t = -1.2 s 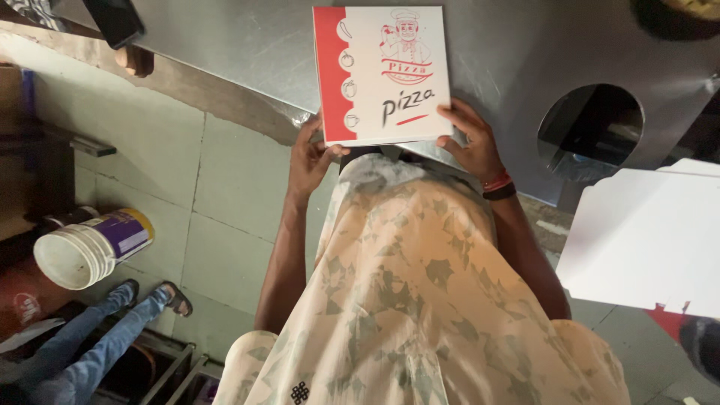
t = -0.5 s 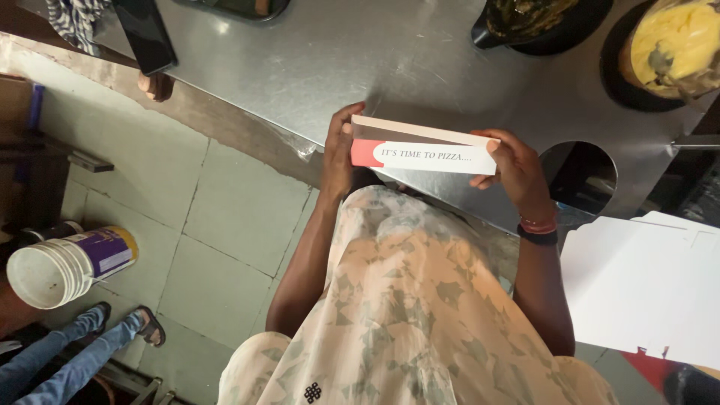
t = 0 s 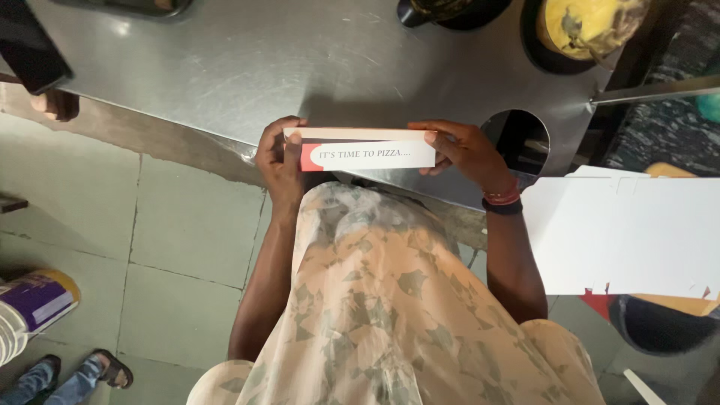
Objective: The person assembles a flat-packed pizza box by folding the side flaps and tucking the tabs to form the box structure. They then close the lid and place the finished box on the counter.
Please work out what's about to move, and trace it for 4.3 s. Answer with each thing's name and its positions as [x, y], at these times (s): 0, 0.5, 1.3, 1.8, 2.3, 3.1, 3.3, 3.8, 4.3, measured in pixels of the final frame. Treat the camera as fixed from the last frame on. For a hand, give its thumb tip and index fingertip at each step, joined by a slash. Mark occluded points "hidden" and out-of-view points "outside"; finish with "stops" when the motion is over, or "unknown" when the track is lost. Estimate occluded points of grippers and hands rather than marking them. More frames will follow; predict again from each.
red and white pizza box: [362, 150] [363, 149] [355, 137] [360, 137] [352, 135] [397, 158] [401, 162] [402, 172] [403, 168]
left hand: [297, 133]/[296, 122] [306, 147]/[294, 123] [389, 177]/[390, 146] [384, 175]/[392, 142] [388, 166]/[392, 136] [383, 181]/[365, 153] [389, 186]/[375, 161] [387, 193]/[389, 159] [378, 188]/[368, 149]
right hand: [428, 133]/[412, 126] [430, 141]/[420, 128] [416, 152]/[414, 135] [428, 148]/[417, 139] [385, 174]/[388, 122] [448, 182]/[467, 151] [450, 187]/[471, 157] [437, 193]/[452, 165] [430, 190]/[449, 161]

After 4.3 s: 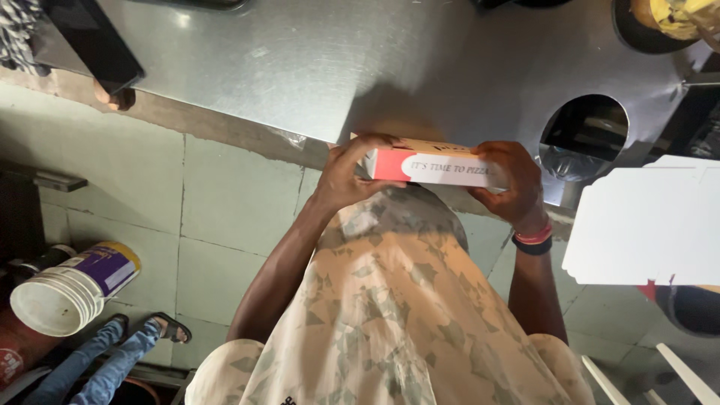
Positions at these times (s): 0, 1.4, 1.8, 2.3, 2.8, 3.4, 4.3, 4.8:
red and white pizza box: [430, 162] [407, 120] [421, 117] [389, 119] [379, 121] [377, 139] outside outside
left hand: [403, 182]/[393, 143] [352, 114]/[347, 79] [372, 106]/[369, 85] [332, 108]/[335, 96] [324, 113]/[325, 97] [291, 168]/[314, 112] [247, 99]/[255, 75] [310, 108]/[313, 95]
right hand: [458, 183]/[480, 154] [426, 119]/[431, 112] [435, 129]/[442, 116] [410, 139]/[422, 118] [418, 147]/[438, 100] [414, 136]/[423, 114] outside outside

